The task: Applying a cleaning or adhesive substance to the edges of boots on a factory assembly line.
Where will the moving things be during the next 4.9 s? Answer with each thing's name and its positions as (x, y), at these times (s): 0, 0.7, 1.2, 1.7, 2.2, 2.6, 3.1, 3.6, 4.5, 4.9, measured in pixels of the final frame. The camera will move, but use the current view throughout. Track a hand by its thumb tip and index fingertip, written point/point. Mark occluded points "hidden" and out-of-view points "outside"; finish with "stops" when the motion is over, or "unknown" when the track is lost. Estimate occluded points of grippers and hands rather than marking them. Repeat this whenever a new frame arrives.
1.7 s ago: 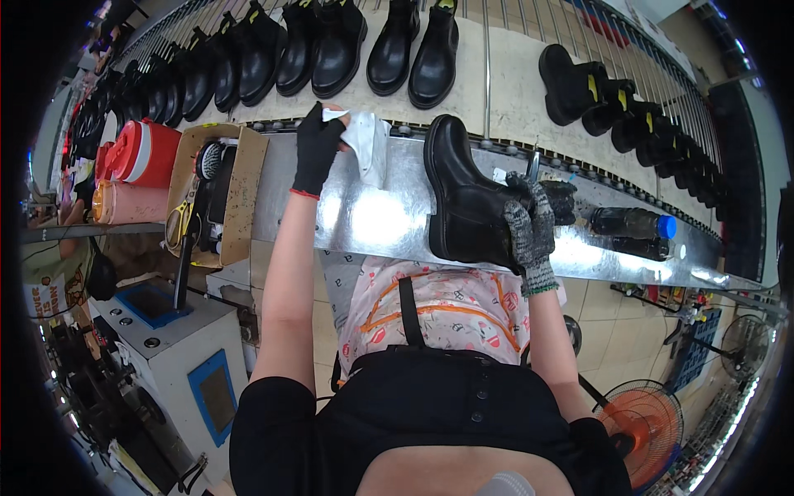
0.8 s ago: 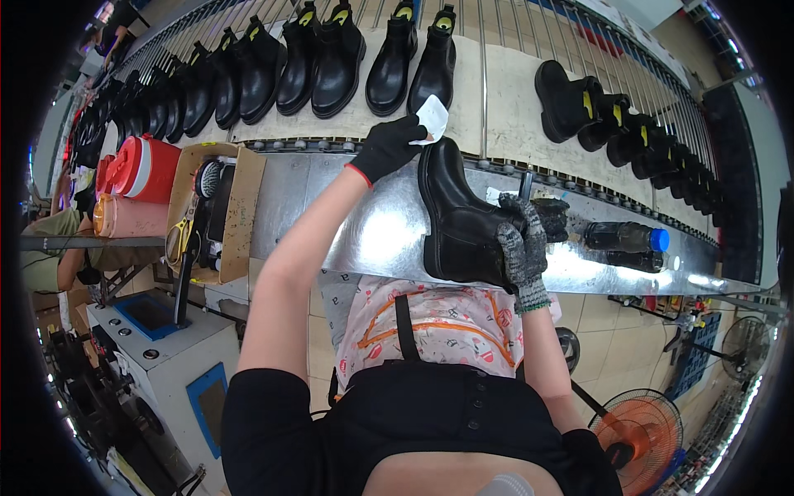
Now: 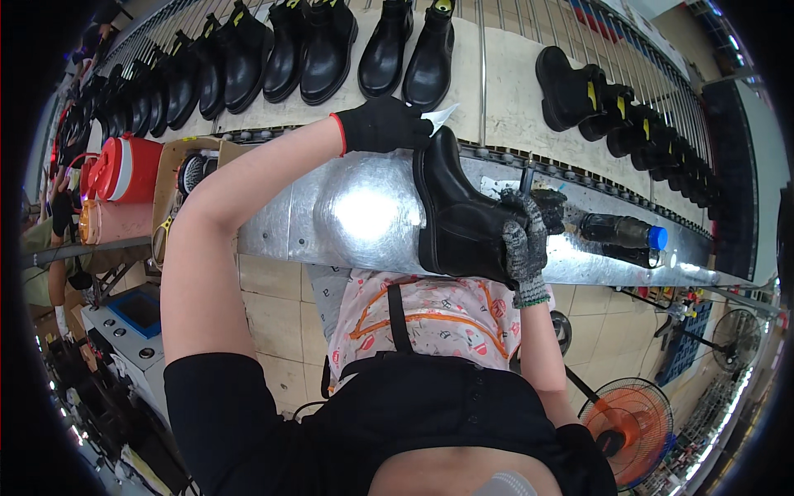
white wiping cloth: (439, 118) (180, 155) (203, 211) (194, 235) stops
syringe applicator with black fluid: (526, 182) (525, 180) (525, 179) (548, 219) (528, 251) (529, 257) (531, 251) (457, 256) (531, 261) (485, 239)
black ankle boot: (459, 215) (459, 212) (456, 211) (406, 189) (375, 185) (353, 192) (356, 194) (363, 192) (361, 192) (348, 195)
left hand: (408, 140)/(420, 141) (165, 185)/(157, 183) (212, 213)/(196, 196) (400, 235)/(380, 190) (258, 141)/(307, 148) (243, 155)/(290, 167) (247, 151)/(294, 165) (256, 137)/(305, 154) (251, 147)/(300, 160) (246, 163)/(283, 175)
right hand: (506, 224)/(511, 196) (505, 218)/(508, 193) (502, 212)/(506, 189) (536, 244)/(531, 225) (517, 266)/(535, 246) (523, 278)/(543, 254) (527, 277)/(528, 263) (471, 302)/(464, 277) (537, 271)/(540, 231) (459, 271)/(463, 244)

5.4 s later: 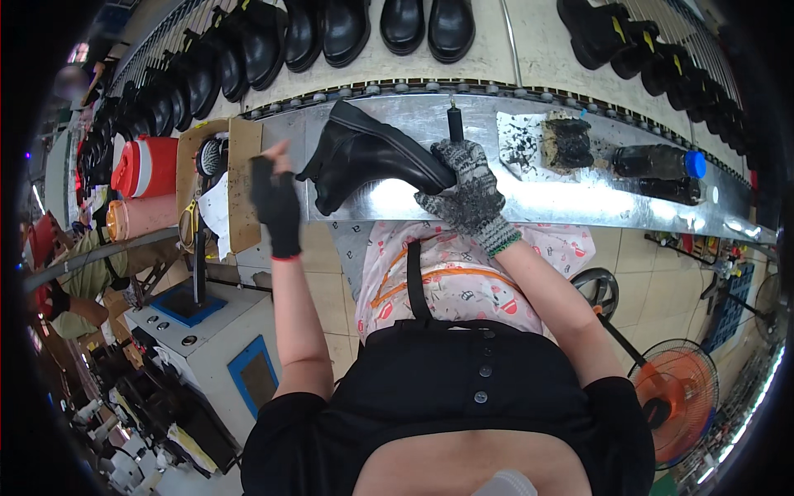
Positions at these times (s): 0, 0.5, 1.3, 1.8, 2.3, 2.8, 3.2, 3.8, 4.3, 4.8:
syringe applicator with black fluid: (455, 126) (450, 118) (484, 111) (576, 210) (552, 202) (554, 205) (559, 194) (566, 189) (579, 214) (593, 196)
black ankle boot: (372, 155) (359, 151) (399, 143) (472, 53) (549, 32) (564, 22) stops
black ankle boot: (452, 27) (452, 27) (452, 27) (452, 27) (452, 27) (452, 27) outside (374, 133) (368, 179) (395, 139)
left hand: (291, 161)/(293, 145) (398, 189)/(391, 146) (369, 192)/(343, 140) (446, 73)/(418, 39) (561, 9)/outside outside (484, 3)/outside (416, 130)/(384, 98) (421, 62)/(446, 85) (296, 108)/(383, 120)
right hand: (422, 199)/(437, 153) (417, 186)/(433, 144) (456, 163)/(466, 134) (551, 213)/(575, 199) (530, 203)/(553, 187) (533, 206)/(554, 187) (537, 201)/(559, 184) (551, 188)/(568, 172) (563, 217)/(588, 202) (580, 219)/(596, 196)

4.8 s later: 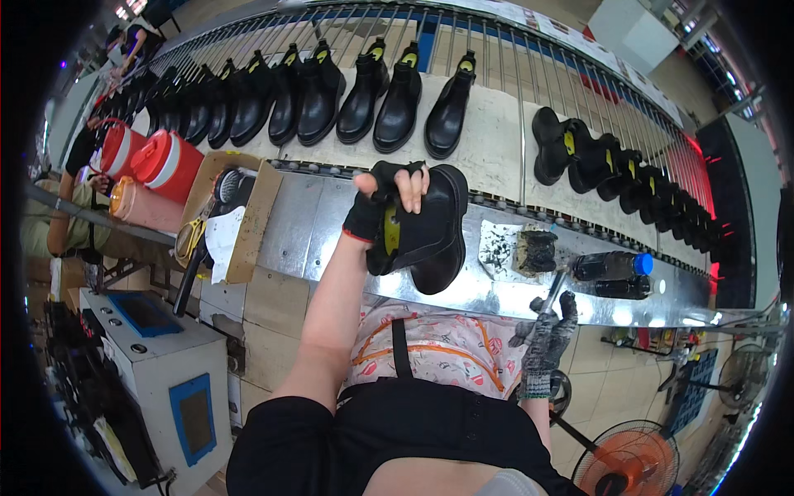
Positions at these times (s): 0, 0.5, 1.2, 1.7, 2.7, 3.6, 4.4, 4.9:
syringe applicator with black fluid: (553, 293) (534, 264) (520, 255) (513, 245) (460, 255) (488, 280) (503, 266) (492, 261)
black ankle boot: (426, 229) (476, 240) (483, 246) (472, 236) (406, 212) (420, 215) (440, 229) (446, 248)
left hand: (345, 181)/(403, 211) (395, 226)/(434, 252) (392, 227)/(437, 254) (380, 215)/(428, 241) (309, 145)/(356, 170) (373, 143)/(367, 136) (413, 214)/(373, 190) (422, 272)/(395, 232)
right hand: (541, 311)/(556, 293) (543, 316)/(544, 287) (518, 329)/(525, 277) (515, 325)/(518, 274) (477, 286)/(467, 276) (532, 268)/(490, 274) (501, 273)/(512, 264) (503, 271)/(486, 269)

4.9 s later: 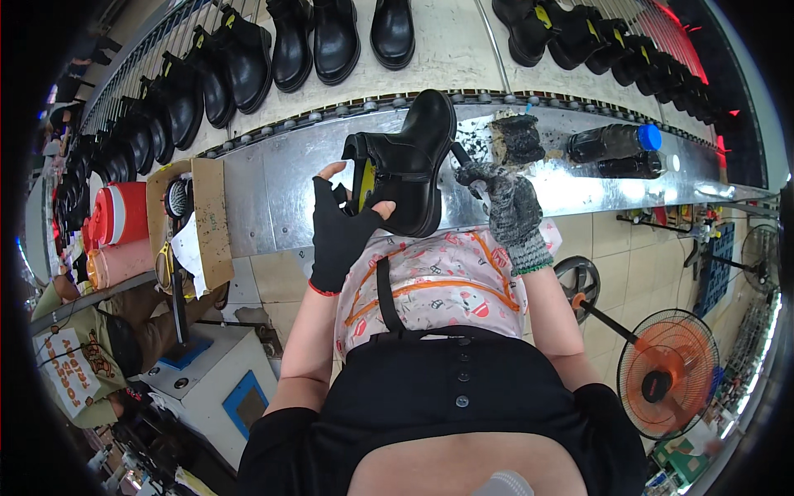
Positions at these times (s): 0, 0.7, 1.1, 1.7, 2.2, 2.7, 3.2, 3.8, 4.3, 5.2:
syringe applicator with black fluid: (468, 166) (476, 217) (486, 231) (481, 235) (526, 201) (516, 193) (516, 186) (519, 196) (515, 215) (465, 159)
black ankle boot: (403, 167) (407, 178) (413, 171) (406, 159) (467, 39) (500, 19) stops
black ankle boot: (392, 30) (392, 30) (392, 30) (392, 30) (392, 30) (392, 30) outside (366, 149) (365, 173) (352, 189)
left hand: (388, 202)/(345, 168) (402, 235)/(391, 202) (411, 221)/(400, 197) (378, 199)/(397, 187) (439, 49)/(442, 48) outside (409, 47)/(377, 16) (363, 206)/(330, 169) (358, 63)/(387, 108) (311, 105)/(347, 181)
right hand: (483, 175)/(464, 176) (487, 226)/(478, 219) (510, 262)/(493, 254) (503, 275)/(494, 258) (508, 219)/(535, 191) (501, 211)/(524, 185) (507, 208)/(529, 180) (511, 213)/(529, 189) (520, 217)/(529, 202) (485, 248)/(476, 188)

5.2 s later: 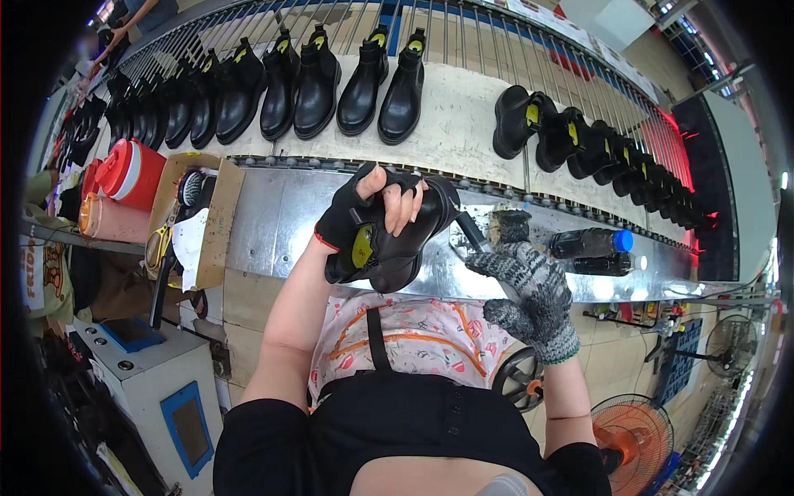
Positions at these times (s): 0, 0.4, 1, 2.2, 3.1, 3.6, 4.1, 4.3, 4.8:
syringe applicator with black fluid: (474, 236) (465, 237) (432, 229) (413, 259) (446, 270) (462, 268) (469, 261) (469, 261) (464, 269)
black ankle boot: (399, 236) (397, 235) (369, 222) (348, 208) (369, 198) (372, 201) (375, 222) (382, 234) (400, 251)
left hand: (375, 160)/(378, 229) (374, 161)/(377, 231) (326, 145)/(340, 203) (282, 132)/(304, 169) (326, 121)/(334, 125) (328, 135)/(314, 129) (337, 192)/(306, 182) (356, 224)/(314, 209) (374, 273)/(334, 241)
right hand: (475, 308)/(478, 260) (465, 315)/(466, 257) (434, 305)/(431, 254) (434, 291)/(422, 281) (497, 254)/(451, 263) (509, 258)/(471, 261) (511, 252)/(472, 258) (514, 252)/(472, 255) (479, 268)/(461, 268)

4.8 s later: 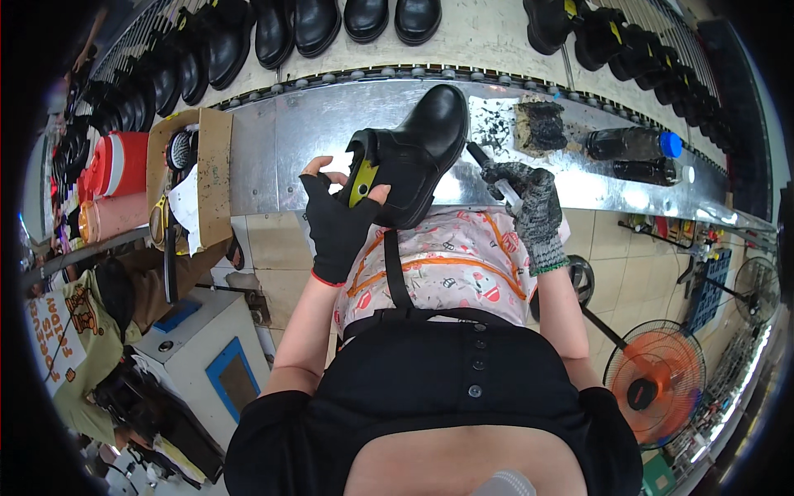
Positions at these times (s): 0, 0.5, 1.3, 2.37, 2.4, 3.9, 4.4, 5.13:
syringe applicator with black fluid: (493, 174) (486, 192) (515, 225) (525, 180) (529, 184) (545, 187) (546, 195) (534, 167)
black ankle boot: (412, 157) (418, 163) (432, 154) (490, 6) (506, 6) (528, 8) stops
black ankle boot: (418, 19) (418, 19) (418, 19) (418, 19) (418, 19) (351, 147) (341, 160) (362, 219)
left hand: (386, 188)/(334, 159) (404, 207)/(384, 169) (422, 189)/(421, 167) (495, 17)/(491, 11) (510, 9)/(502, 4) (389, 126)/(363, 108) (361, 41)/(395, 81) (274, 198)/(375, 184)
right hand: (511, 171)/(490, 172) (498, 204)/(489, 196) (532, 252)/(520, 243) (520, 189)/(531, 172) (519, 189)/(529, 172) (525, 190)/(541, 174) (537, 208)/(558, 186) (541, 207)/(535, 191)

